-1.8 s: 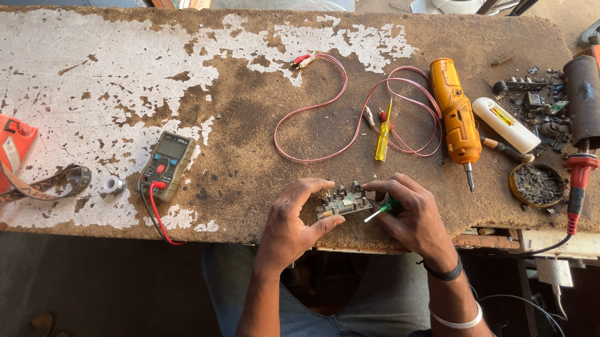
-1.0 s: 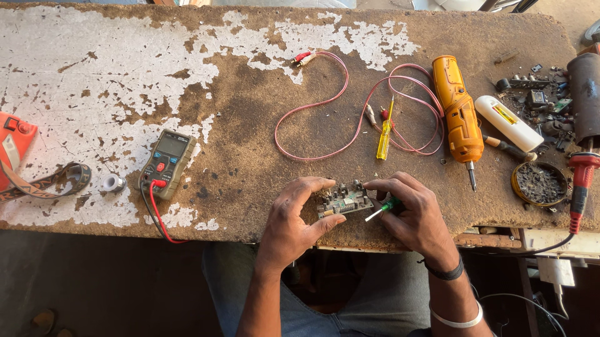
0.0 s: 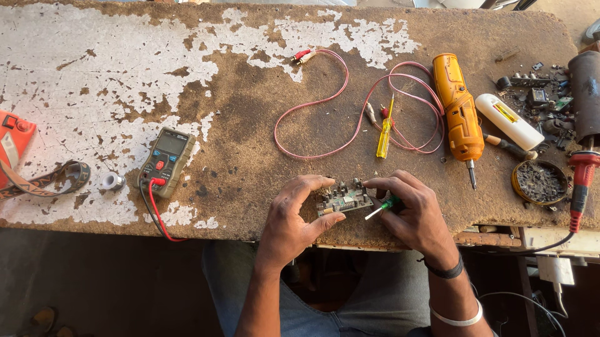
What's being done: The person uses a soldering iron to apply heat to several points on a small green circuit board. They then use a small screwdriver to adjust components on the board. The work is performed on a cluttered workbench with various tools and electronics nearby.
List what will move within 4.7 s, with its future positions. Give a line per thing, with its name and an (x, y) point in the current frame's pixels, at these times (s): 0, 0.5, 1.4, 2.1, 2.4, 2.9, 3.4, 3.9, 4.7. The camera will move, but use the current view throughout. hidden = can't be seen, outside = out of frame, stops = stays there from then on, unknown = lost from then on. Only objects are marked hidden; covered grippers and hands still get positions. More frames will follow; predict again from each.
green-handled screwdriver: (384, 206) (384, 206) (384, 206) (384, 206) (384, 206) (384, 206) (384, 206) (384, 206) (378, 191)

